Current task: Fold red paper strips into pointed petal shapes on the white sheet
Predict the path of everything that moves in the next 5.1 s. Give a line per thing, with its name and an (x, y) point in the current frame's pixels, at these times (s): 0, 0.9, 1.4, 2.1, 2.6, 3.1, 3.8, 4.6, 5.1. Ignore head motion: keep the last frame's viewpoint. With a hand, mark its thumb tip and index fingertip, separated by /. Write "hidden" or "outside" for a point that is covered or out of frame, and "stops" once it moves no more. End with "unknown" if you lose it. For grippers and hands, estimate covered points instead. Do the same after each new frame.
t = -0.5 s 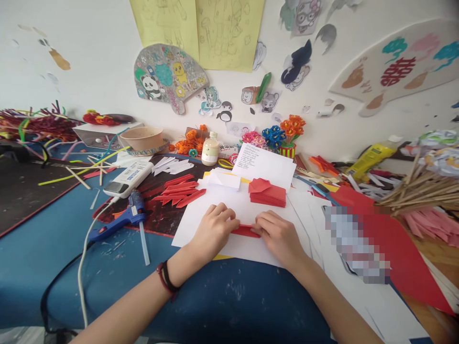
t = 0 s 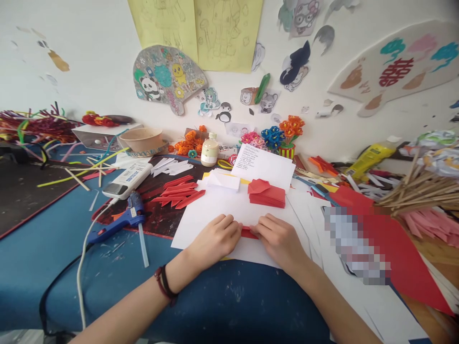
red paper strip: (247, 232) (244, 231) (244, 231) (246, 231) (242, 229) (239, 226) (241, 225) (242, 221) (247, 219)
left hand: (239, 233)/(241, 231) (237, 231)/(236, 235) (233, 230)/(236, 230) (236, 228)/(232, 232) (238, 227)/(234, 222) (236, 221)/(234, 222) (232, 218)/(226, 225) (234, 219)/(231, 224) (239, 215)/(234, 220)
right hand: (258, 226)/(257, 236) (252, 229)/(250, 235) (252, 231)/(249, 232) (266, 235)/(259, 230) (247, 227)/(248, 228) (245, 224)/(245, 225) (255, 223)/(252, 231) (251, 223)/(248, 226) (248, 222)/(250, 222)

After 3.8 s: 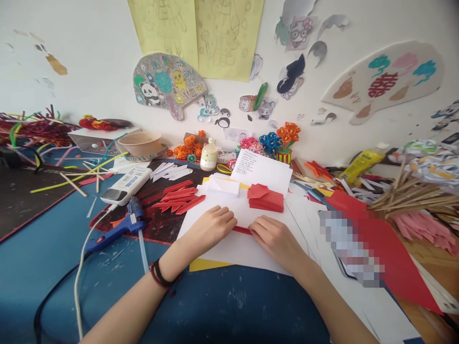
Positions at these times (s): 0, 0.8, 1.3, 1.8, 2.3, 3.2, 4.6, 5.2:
red paper strip: (242, 230) (243, 227) (248, 225) (248, 227) (246, 228) (249, 223) hidden hidden
red paper strip: (257, 191) (257, 191) (257, 191) (257, 191) (257, 191) (257, 191) hidden (244, 237)
left hand: (233, 224)/(227, 231) (235, 225)/(232, 229) (240, 220)/(235, 226) (245, 223)/(240, 227) (248, 228)/(245, 233) (239, 220)/(238, 231) (245, 208)/(248, 211) (233, 241)/(230, 244)
right hand: (256, 228)/(253, 236) (252, 228)/(249, 231) (250, 228)/(251, 227) (253, 226)/(259, 234) (248, 229)/(251, 238) (259, 223)/(263, 231) (306, 255)/(300, 234) (258, 241)/(253, 243)

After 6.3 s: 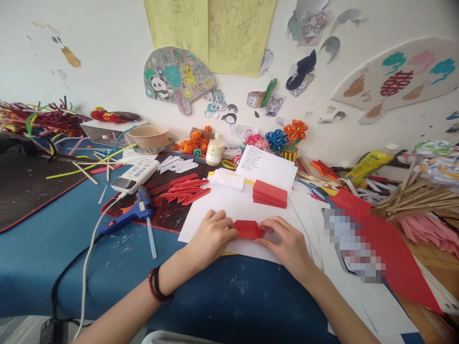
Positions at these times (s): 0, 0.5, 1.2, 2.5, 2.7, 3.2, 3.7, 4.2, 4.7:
left hand: (237, 233)/(237, 239) (238, 233)/(236, 236) (237, 231)/(233, 236) (234, 231)/(235, 221) (238, 231)/(237, 222) (251, 234)/(248, 221) (242, 235)/(243, 222) (236, 230)/(234, 226) (240, 223)/(241, 224)
right hand: (259, 236)/(260, 231) (260, 231)/(259, 234) (255, 231)/(259, 235) (256, 230)/(257, 212) (255, 230)/(255, 208) (252, 233)/(254, 208) (250, 234)/(255, 211) (251, 233)/(255, 226) (252, 230)/(251, 224)

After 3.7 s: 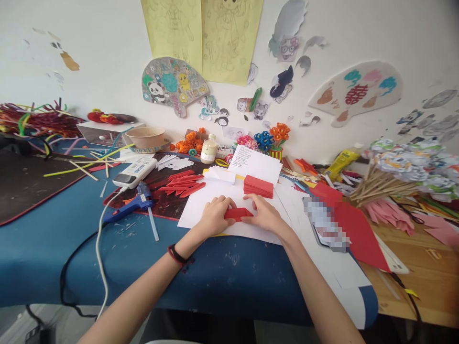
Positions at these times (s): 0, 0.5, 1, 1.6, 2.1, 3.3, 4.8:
left hand: (234, 219)/(235, 209) (229, 216)/(227, 212) (232, 209)/(233, 210) (233, 212)/(234, 214) (233, 218)/(232, 219) (222, 207)/(219, 210) (230, 212)/(229, 216)
right hand: (242, 218)/(245, 200) (242, 216)/(245, 211) (243, 214)/(242, 210) (246, 211)/(249, 219) (248, 213)/(247, 222) (252, 221)/(244, 217) (247, 209)/(248, 212)

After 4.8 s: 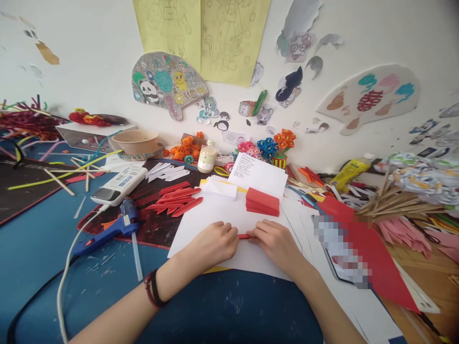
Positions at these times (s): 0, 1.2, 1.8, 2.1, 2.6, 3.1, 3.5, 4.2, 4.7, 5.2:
red paper strip: (244, 236) (237, 229) (236, 226) (238, 227) (189, 193) (189, 192) (189, 193) (188, 191) (187, 197) (187, 197)
stack of red paper rectangles: (263, 203) (263, 203) (263, 203) (263, 203) (263, 201) (255, 201) (255, 203) (255, 196) (241, 200) (241, 215)
left hand: (231, 239)/(230, 243) (228, 229)/(229, 235) (227, 229)/(226, 232) (229, 227)/(226, 231) (186, 195)/(180, 189) (183, 196)/(185, 190) (185, 198)/(190, 192) (187, 201)/(195, 197) (255, 201)/(257, 195) (242, 194)/(240, 204)
right hand: (251, 235)/(252, 238) (248, 230)/(245, 238) (251, 231)/(247, 234) (253, 228)/(249, 234) (269, 208)/(271, 190) (257, 213)/(252, 191) (259, 210)/(250, 194) (268, 203)/(252, 190) (247, 210)/(248, 180) (254, 198)/(236, 197)

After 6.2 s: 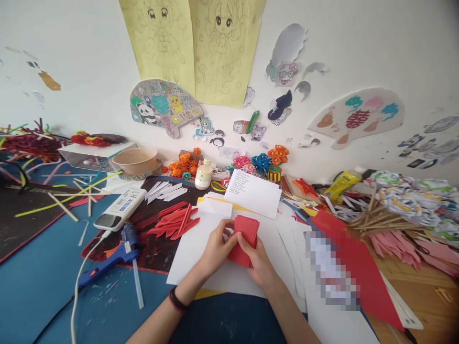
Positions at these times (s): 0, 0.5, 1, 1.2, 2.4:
left hand: (240, 232)/(239, 226) (235, 230)/(232, 228) (235, 228)/(237, 236) (233, 228)/(234, 240) (232, 229)/(237, 242)
right hand: (241, 234)/(236, 221) (244, 233)/(237, 226) (246, 233)/(241, 225) (243, 238)/(244, 234) (234, 248)/(234, 221)

